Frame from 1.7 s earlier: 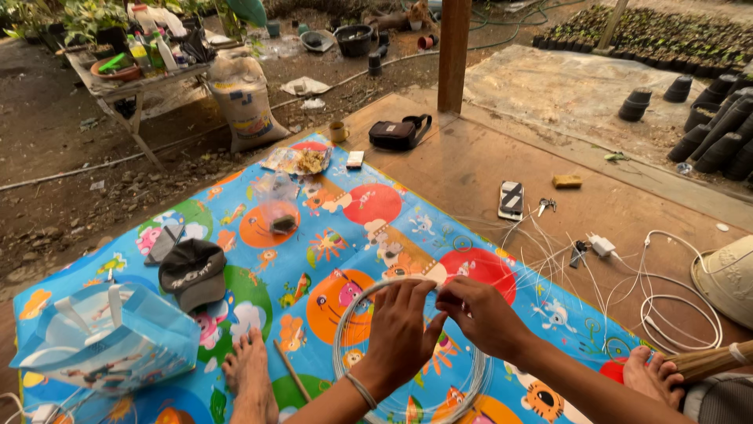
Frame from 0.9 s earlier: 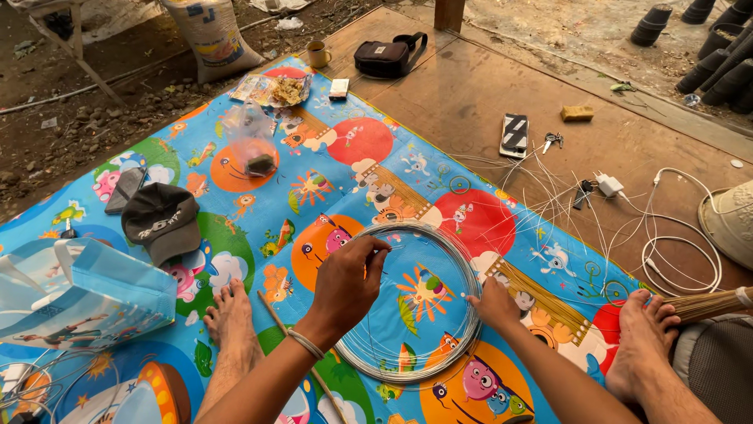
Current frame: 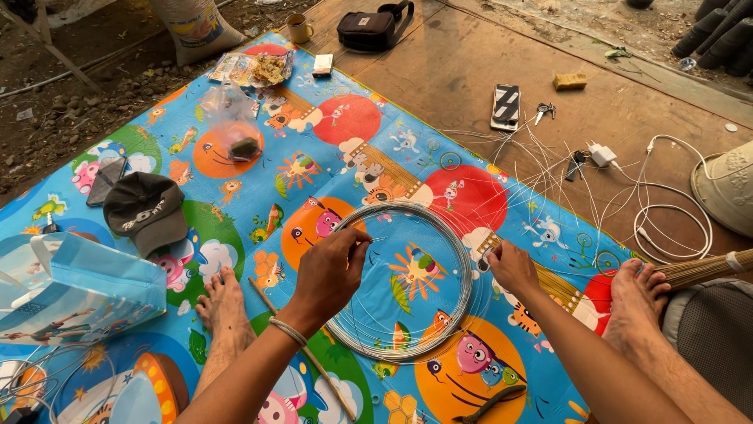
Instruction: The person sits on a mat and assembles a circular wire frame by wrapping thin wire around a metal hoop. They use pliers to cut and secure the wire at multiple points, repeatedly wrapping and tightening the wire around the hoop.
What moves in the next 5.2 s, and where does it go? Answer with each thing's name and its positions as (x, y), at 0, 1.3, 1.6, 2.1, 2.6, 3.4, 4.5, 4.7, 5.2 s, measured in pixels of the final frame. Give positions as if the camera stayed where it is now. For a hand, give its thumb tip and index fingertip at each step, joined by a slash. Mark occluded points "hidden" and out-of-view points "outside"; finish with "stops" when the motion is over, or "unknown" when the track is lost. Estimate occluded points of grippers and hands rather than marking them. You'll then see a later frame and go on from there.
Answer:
thin stiff wire strand: (369, 240) (359, 241) (361, 240) (360, 241) (343, 217) (391, 214) (400, 227) (376, 215) (410, 222)
thin white tying wire: (489, 245) (489, 245) (472, 266) (471, 258) (498, 228) hidden (474, 303) (581, 234) (539, 304)
left hand: (368, 245)/(366, 242) (355, 246)/(355, 244) (355, 245)/(356, 244) (356, 246)/(356, 246) (345, 219)/(354, 227) (372, 181)/(383, 189) (372, 211)/(382, 214) (327, 204)/(334, 205) (370, 201)/(369, 198)
right hand: (490, 254)/(497, 257) (459, 283)/(471, 276) (463, 287)/(474, 286) (473, 265)/(473, 264) (496, 219)/(485, 223) unknown

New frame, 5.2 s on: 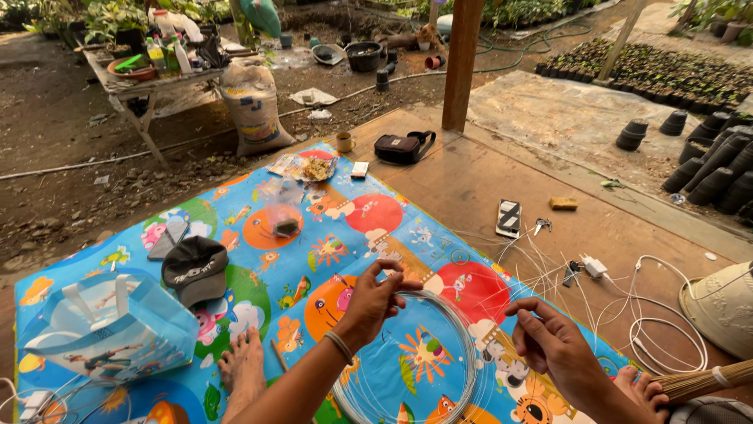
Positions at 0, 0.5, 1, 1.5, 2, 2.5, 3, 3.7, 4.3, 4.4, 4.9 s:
thin stiff wire strand: (429, 292) (435, 297) (430, 300) (444, 325) (441, 309) (451, 318) (462, 329) (465, 325) (464, 315) (463, 317) (412, 310)
thin white tying wire: (509, 311) (491, 332) (476, 357) (464, 379) (446, 302) (457, 313) (465, 316) (474, 307) (481, 309) (479, 310) (426, 311)
left hand: (399, 272)/(398, 270) (408, 271)/(409, 266) (404, 268)/(411, 273) (431, 290)/(444, 291) (453, 315)/(459, 332) (449, 337)/(444, 325) (461, 328)/(466, 342) (464, 330)/(465, 338) (457, 319)/(460, 336) (453, 320)/(455, 337) (407, 297)/(412, 316)
right hand: (525, 316)/(509, 316) (503, 338)/(491, 337) (486, 366)/(476, 361) (465, 393)/(462, 393) (451, 299)/(444, 306) (460, 305)/(458, 314) (469, 307)/(468, 313) (489, 287)/(480, 297) (494, 296)/(489, 307) (490, 300)/(486, 308) (433, 324)/(437, 306)

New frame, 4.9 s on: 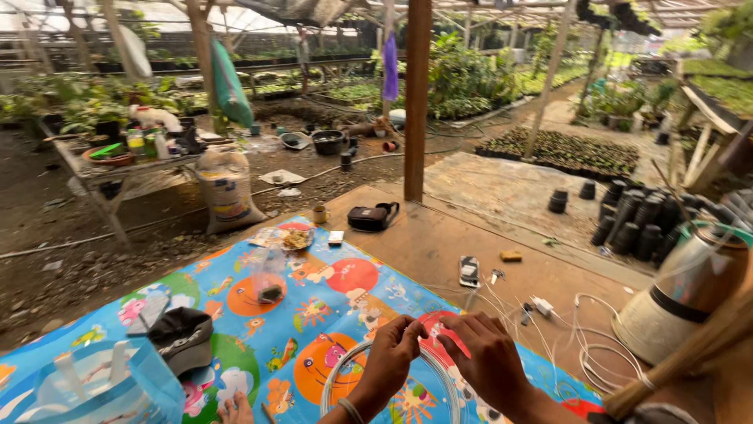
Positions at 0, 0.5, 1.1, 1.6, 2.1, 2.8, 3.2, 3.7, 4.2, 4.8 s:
thin stiff wire strand: (425, 333) (431, 335) (478, 364) (482, 369) (479, 376) (483, 383) (482, 387) (482, 391) (482, 380) (491, 385)
thin white tying wire: (435, 334) (435, 336) (480, 364) (485, 364) (481, 374) (485, 383) (485, 385) (483, 385) (485, 378) (493, 383)
left hand: (419, 325)/(424, 340) (429, 330)/(434, 341) (478, 355)/(474, 359) (481, 367)/(477, 371) (473, 384)/(475, 381) (485, 381)/(483, 378) (484, 378)/(479, 379) (480, 399)/(479, 395) (482, 373)/(477, 374) (493, 385)/(487, 387)
right hand: (443, 342)/(445, 326) (441, 336)/(443, 332) (482, 368)/(483, 361) (482, 380)/(482, 373) (485, 385)/(485, 381) (487, 389)/(475, 395) (489, 396)/(483, 399) (490, 399)/(488, 397) (486, 390)/(480, 392) (497, 392)/(498, 394)

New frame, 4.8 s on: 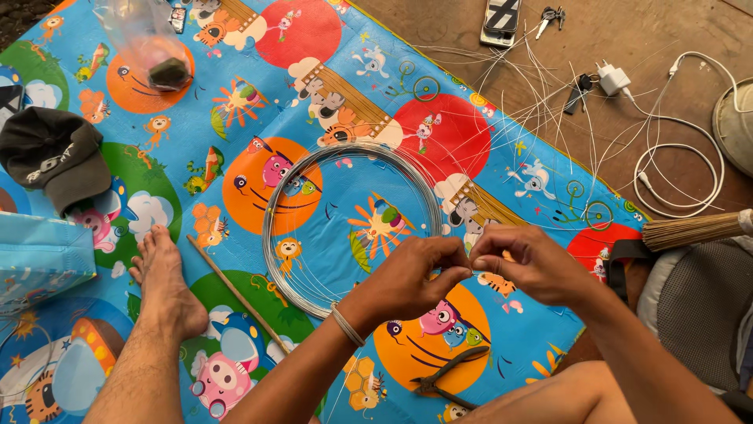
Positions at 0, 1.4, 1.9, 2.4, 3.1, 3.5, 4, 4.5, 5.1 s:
thin stiff wire strand: (468, 261) (467, 257) (456, 252) (461, 266) (460, 258) (460, 262) (472, 258) (458, 259) (471, 265)
left hand: (468, 276)/(459, 274) (465, 256)/(459, 257) (453, 255)/(449, 256) (460, 270)/(461, 273) (460, 270)/(456, 271) (458, 266)/(454, 268) (455, 269)/(458, 264) (452, 261)/(452, 265) (457, 283)/(453, 273)
right hand: (477, 266)/(477, 265) (474, 269)/(474, 274) (486, 263)/(488, 262) (473, 276)/(476, 262) (485, 263)/(491, 253) (469, 272)/(473, 255) (482, 256)/(472, 262) (473, 275)/(471, 256) (481, 265)/(478, 280)

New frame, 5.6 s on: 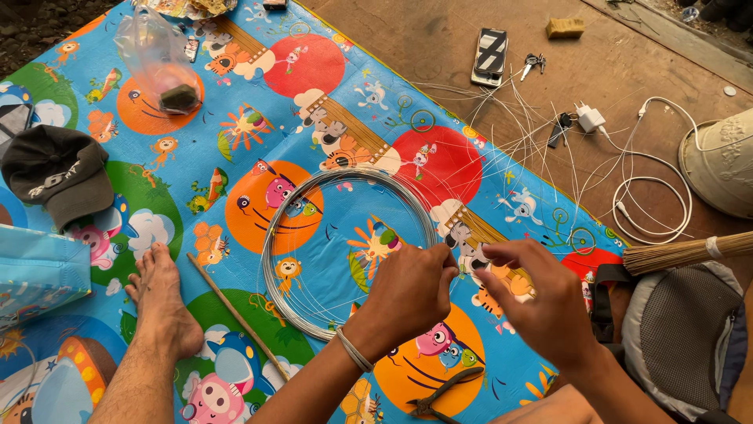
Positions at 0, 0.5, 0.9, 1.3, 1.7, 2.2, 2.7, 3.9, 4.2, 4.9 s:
thin stiff wire strand: (455, 266) (465, 269) (468, 265) (474, 271) (462, 267) (464, 267) (465, 267) (474, 276) (469, 278) (450, 247)
thin white tying wire: (461, 265) (469, 271) (473, 264) (478, 270) (469, 265) (469, 267) (472, 270) (480, 279) (474, 280) (456, 248)
left hand: (454, 274)/(449, 274) (452, 283)/(454, 273) (453, 282)/(452, 277) (456, 286)/(459, 280) (458, 275)/(453, 273) (464, 271)/(455, 270) (463, 273)/(454, 272) (468, 285)/(461, 279) (464, 286)/(456, 279) (447, 250)/(441, 252)
right hand: (482, 277)/(486, 259) (471, 279)/(471, 268) (493, 268)/(476, 269) (482, 279)/(476, 287) (484, 268)/(472, 276) (476, 278)/(479, 268) (481, 271)/(476, 267) (488, 288)/(482, 275) (479, 287)/(473, 283) (483, 290)/(479, 275)

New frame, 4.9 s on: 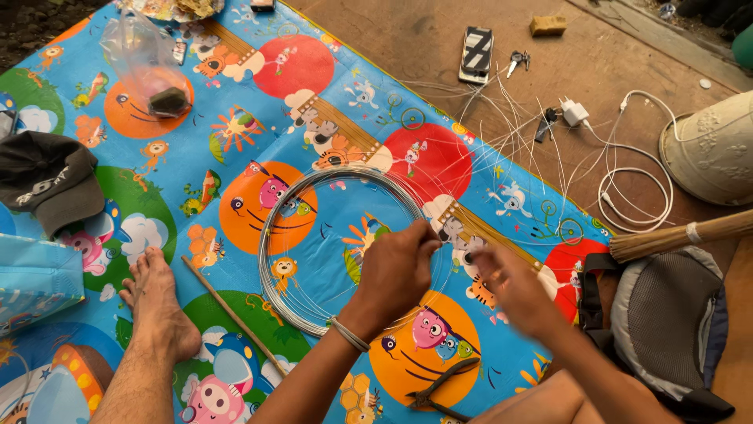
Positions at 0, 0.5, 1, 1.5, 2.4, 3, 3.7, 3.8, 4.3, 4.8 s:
dark metal pliers: (435, 393) (438, 395) (465, 339) (438, 244) (416, 223) (434, 226) (490, 312) stops
thin stiff wire strand: (440, 238) (408, 208) (388, 215) (376, 218) (389, 222) (384, 216) (386, 203) (383, 213) (352, 237) (310, 275)
thin white tying wire: (446, 239) (413, 201) (392, 204) (380, 203) (396, 209) hidden hidden hidden hidden hidden
left hand: (437, 241)/(431, 244) (407, 203)/(412, 216) (384, 203)/(394, 224) (364, 204)/(372, 225) (380, 207)/(381, 230) (379, 203)/(389, 221) (383, 196)/(404, 207) (380, 190)/(403, 200) (331, 167)/(351, 183) (232, 154)/(253, 163)
right hand: (474, 280)/(470, 265) (448, 379)/(439, 348) (472, 336)/(454, 327) (434, 267)/(453, 233) (412, 237)/(433, 209) (427, 238)/(443, 220) (488, 245)/(469, 243) (413, 263)/(397, 260) (362, 263)/(357, 284) (358, 347)/(358, 366)

